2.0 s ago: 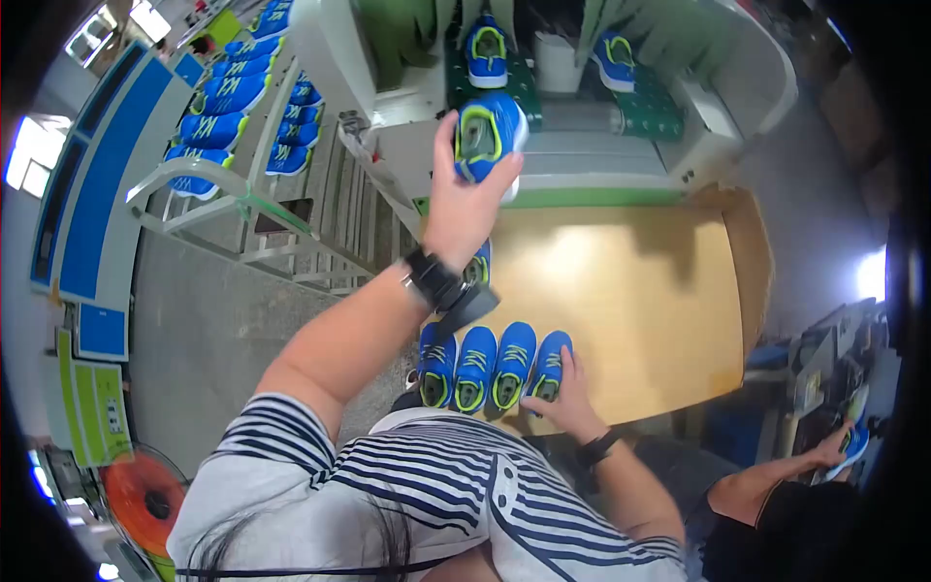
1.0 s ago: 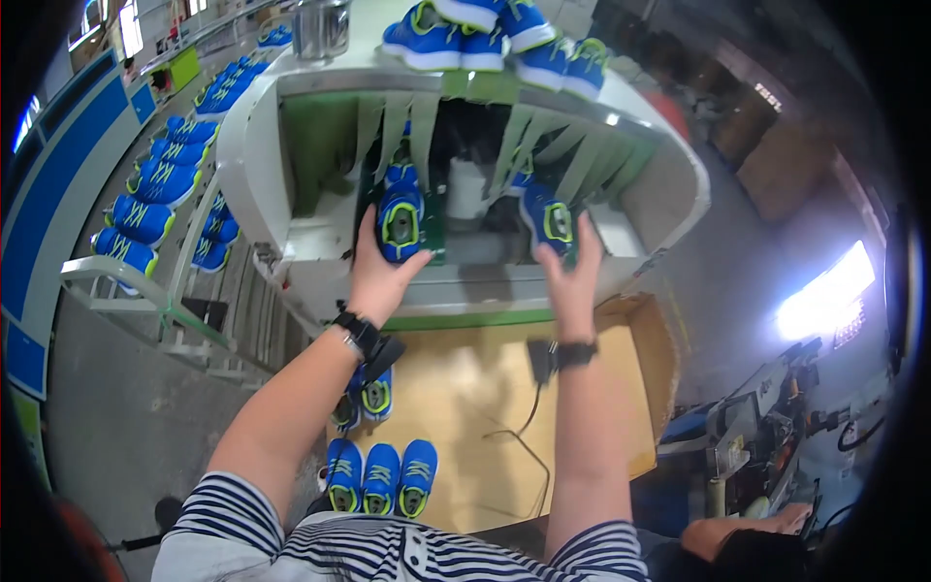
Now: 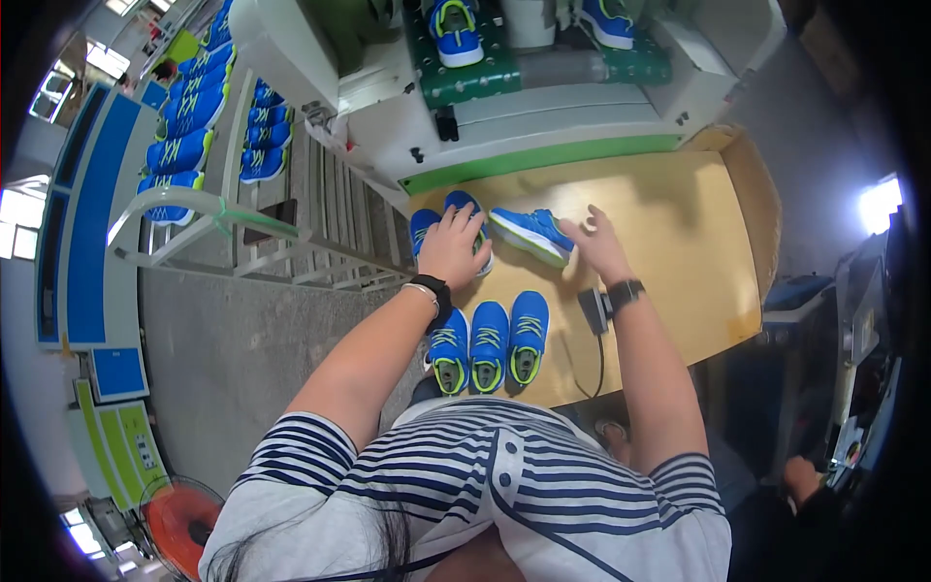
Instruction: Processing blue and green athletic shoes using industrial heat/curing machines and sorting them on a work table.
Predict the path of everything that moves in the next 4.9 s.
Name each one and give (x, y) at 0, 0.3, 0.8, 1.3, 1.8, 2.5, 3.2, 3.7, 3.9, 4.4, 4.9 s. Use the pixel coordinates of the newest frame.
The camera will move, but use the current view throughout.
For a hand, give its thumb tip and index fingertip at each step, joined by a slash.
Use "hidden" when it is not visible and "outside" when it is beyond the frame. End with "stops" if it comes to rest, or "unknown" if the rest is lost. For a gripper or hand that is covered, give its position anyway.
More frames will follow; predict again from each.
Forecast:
blue and green athletic shoe: (531, 236) (538, 234) (533, 216) (460, 33) (466, 14) (466, 14) (466, 14) (466, 14) (466, 14) hidden hidden
blue and green athletic shoe: (527, 338) (527, 338) (540, 330) (637, 99) outside outside outside outside outside outside hidden
blue and green athletic shoe: (470, 230) (470, 230) (470, 230) (470, 230) (470, 230) (470, 230) (470, 230) (470, 230) (496, 224) (643, 20) (591, 10)
blue and green athletic shoe: hidden hidden hidden hidden hidden (707, 281) (643, 189) (473, 137) (475, 60) (455, 23) (455, 23)
left hand: (487, 243)/(480, 215) (490, 239)/(475, 206) (542, 250)/(532, 205) (487, 68)/(438, 32) (477, 236)/(462, 197) (486, 237)/(468, 222) (481, 240)/(471, 219) (490, 176)/(444, 122) (497, 72)/(450, 44) (507, 174)/(474, 113) (456, 260)/(448, 233)
right hand: (559, 227)/(580, 214) (543, 249)/(572, 232) (551, 353)/(548, 313) (645, 147)/(678, 119) (593, 306)/(609, 247) (588, 385)/(611, 333) (645, 213)/(664, 204) (506, 231)/(511, 209) (495, 261)/(504, 219) (652, 47)/(670, 26) (591, 301)/(602, 264)

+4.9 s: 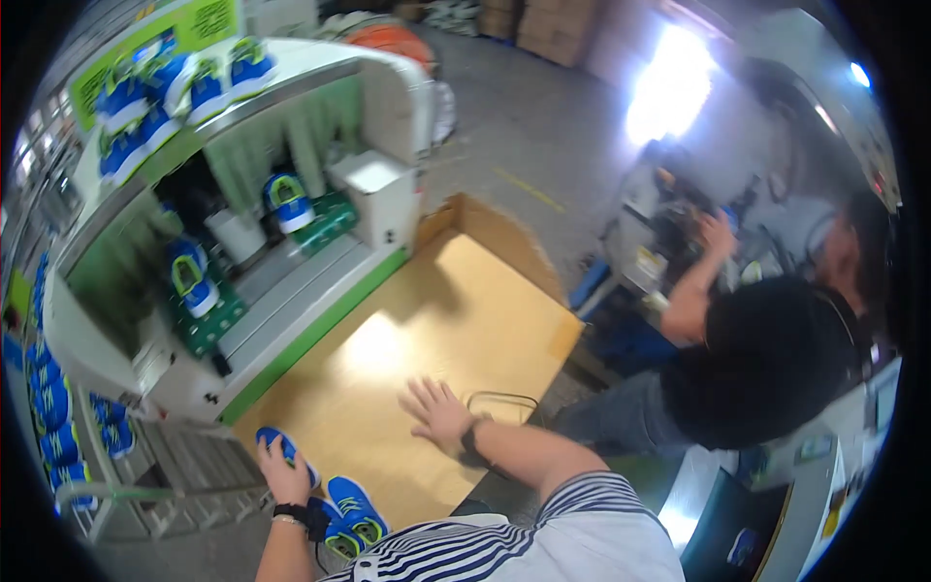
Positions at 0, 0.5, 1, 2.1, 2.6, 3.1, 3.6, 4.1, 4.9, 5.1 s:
blue and green athletic shoe: hidden hidden hidden (457, 356) (457, 356) (457, 356) (457, 356) (457, 356) (441, 355) (369, 427)
left hand: (296, 458)/(277, 440) (304, 470)/(285, 428) (320, 461)/(305, 420) (320, 438)/(312, 399) (321, 435)/(315, 398) (320, 439)/(314, 404) (332, 465)/(322, 427) (327, 477)/(321, 440) (295, 471)/(275, 443) (340, 458)/(325, 438)
right hand: (415, 428)/(404, 396) (613, 503)/(640, 474) outside outside outside outside outside outside (445, 378)/(463, 359) (393, 447)/(403, 416)

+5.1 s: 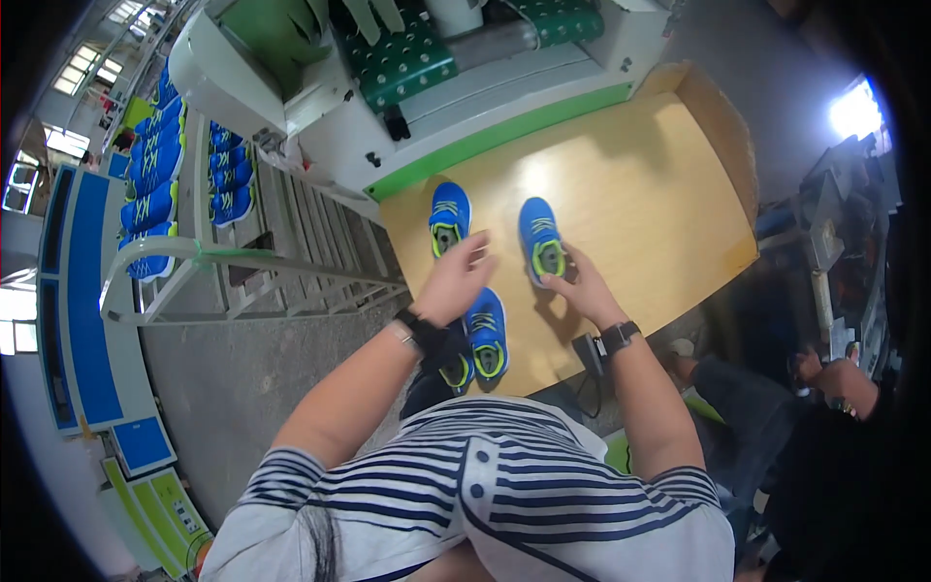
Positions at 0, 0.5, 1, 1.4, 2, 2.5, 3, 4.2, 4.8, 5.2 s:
blue and green athletic shoe: (486, 335) (493, 332) (535, 274) outside outside outside outside hidden hidden hidden
blue and green athletic shoe: (449, 221) (449, 221) (449, 221) (449, 221) (488, 214) (516, 212) (467, 160) (407, 15) stops
blue and green athletic shoe: (543, 243) (552, 182) (390, 28) (390, 13) (390, 13) (390, 13) (390, 13) hidden hidden hidden
blue and green athletic shoe: hidden (606, 100) (606, 100) (606, 100) (592, 122) (552, 236) (578, 169) outside outside hidden
blue and green athletic shoe: hidden hidden hidden hidden hidden hidden hidden (625, 140) (515, 178) (456, 222)
left hand: (502, 263)/(488, 238) (546, 181)/(523, 150) (408, 31)/(373, 17) (454, 240)/(434, 191) (495, 234)/(470, 191) (519, 228)/(488, 193) (477, 179)/(442, 138) (597, 153)/(614, 110) (503, 187)/(506, 152) (443, 245)/(438, 215)
right hand: (556, 275)/(576, 248) (484, 370)/(484, 305) (547, 294)/(562, 251) outside (582, 117)/(613, 137) (572, 221)/(592, 191) (571, 188)/(609, 158) (568, 348)/(603, 309) (555, 369)/(585, 339) (515, 371)/(540, 343)

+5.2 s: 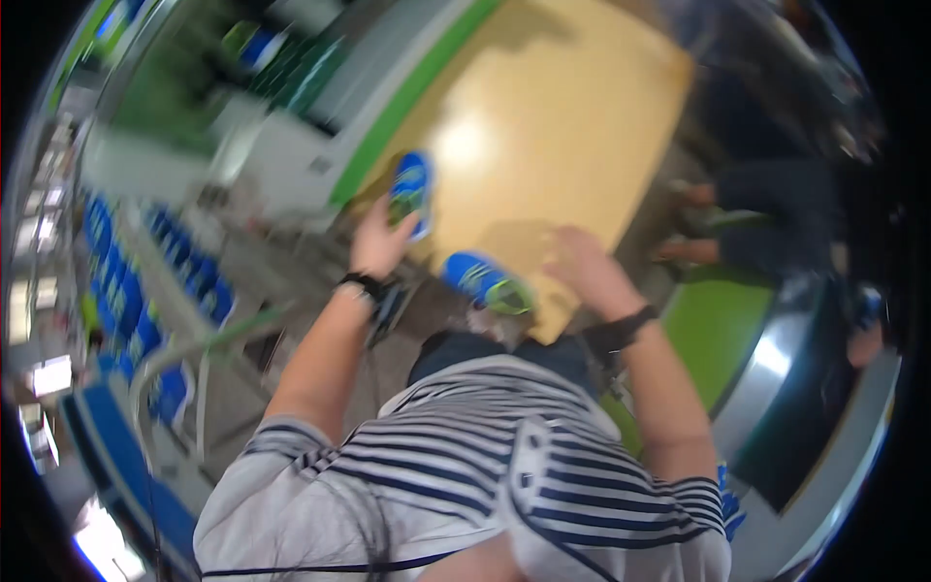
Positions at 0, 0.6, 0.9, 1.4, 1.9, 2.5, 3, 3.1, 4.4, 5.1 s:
blue and green athletic shoe: (487, 282) (529, 196) (526, 117) outside outside outside outside hidden hidden hidden
blue and green athletic shoe: (410, 195) (397, 199) (278, 68) (250, 63) (250, 63) (250, 63) hidden hidden hidden hidden
left hand: (412, 221)/(391, 203) (418, 215)/(382, 180) (322, 81)/(250, 83) (435, 165)/(384, 118) (444, 235)/(398, 181) (452, 198)/(408, 153) (431, 199)/(415, 167) (433, 204)/(416, 174) (497, 393)/(489, 363) (450, 258)/(435, 234)
right hand: (548, 277)/(551, 240) (542, 234)/(548, 186) (536, 142)/(546, 97) (372, 1)/outside (566, 258)/(559, 210) (614, 301)/(622, 287) (549, 449)/(548, 449) (529, 455)/(524, 456) (546, 490)/(548, 484) (586, 435)/(589, 430)

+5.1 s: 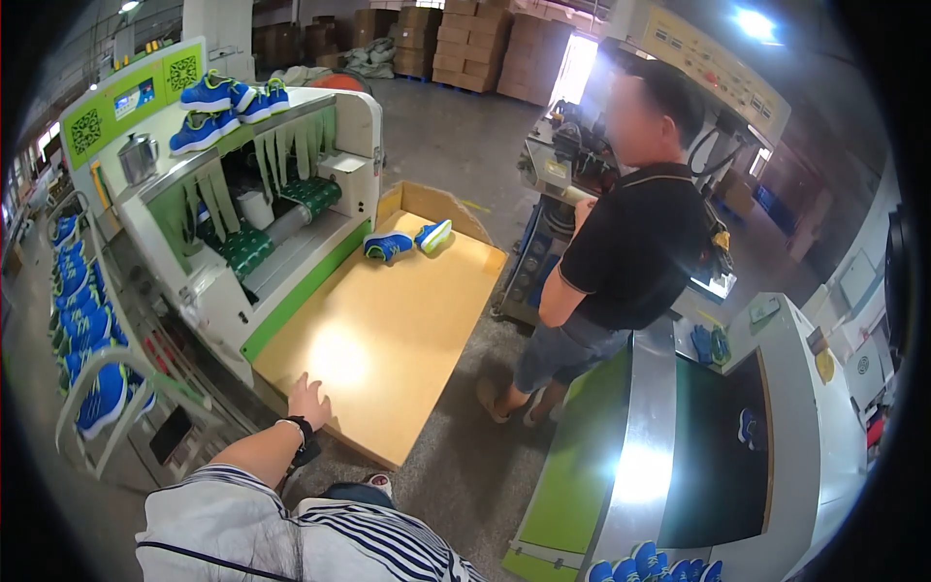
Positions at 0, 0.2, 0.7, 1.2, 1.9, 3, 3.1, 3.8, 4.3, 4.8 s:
left hand: (327, 404)/(319, 386) (330, 390)/(315, 367) (317, 396)/(301, 372) (315, 397)/(301, 371) (320, 385)/(303, 362) (321, 386)/(305, 363) (320, 385)/(304, 362) (314, 390)/(301, 365) stops
right hand: (487, 580)/(490, 576) (508, 558)/(510, 556) (496, 490)/(499, 493) (490, 475)/(495, 479) (480, 507)/(478, 511) (570, 320)/(570, 315) (600, 289)/(601, 280) (698, 343)/(699, 338) (623, 342)/(618, 340) (483, 457)/(485, 456)

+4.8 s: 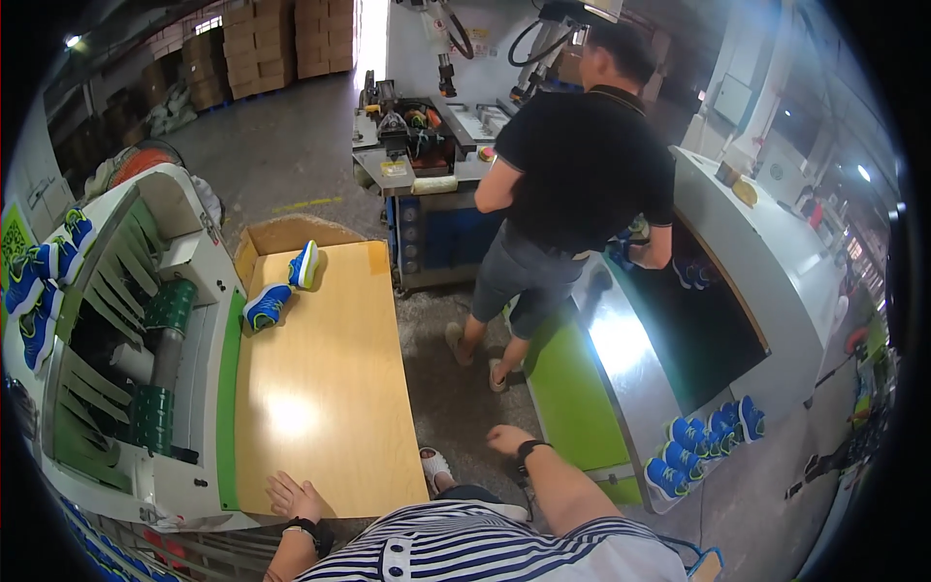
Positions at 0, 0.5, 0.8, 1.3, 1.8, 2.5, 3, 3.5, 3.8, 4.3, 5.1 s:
right hand: (490, 444)/(490, 441) (529, 459)/(529, 460) (519, 457)/(523, 456) (518, 464)/(520, 467) (519, 465)/(521, 467) (519, 465)/(522, 466) (518, 463)/(519, 464) (506, 447)/(511, 453) (488, 449)/(490, 447) (516, 477)/(516, 484) (546, 539)/(549, 539)

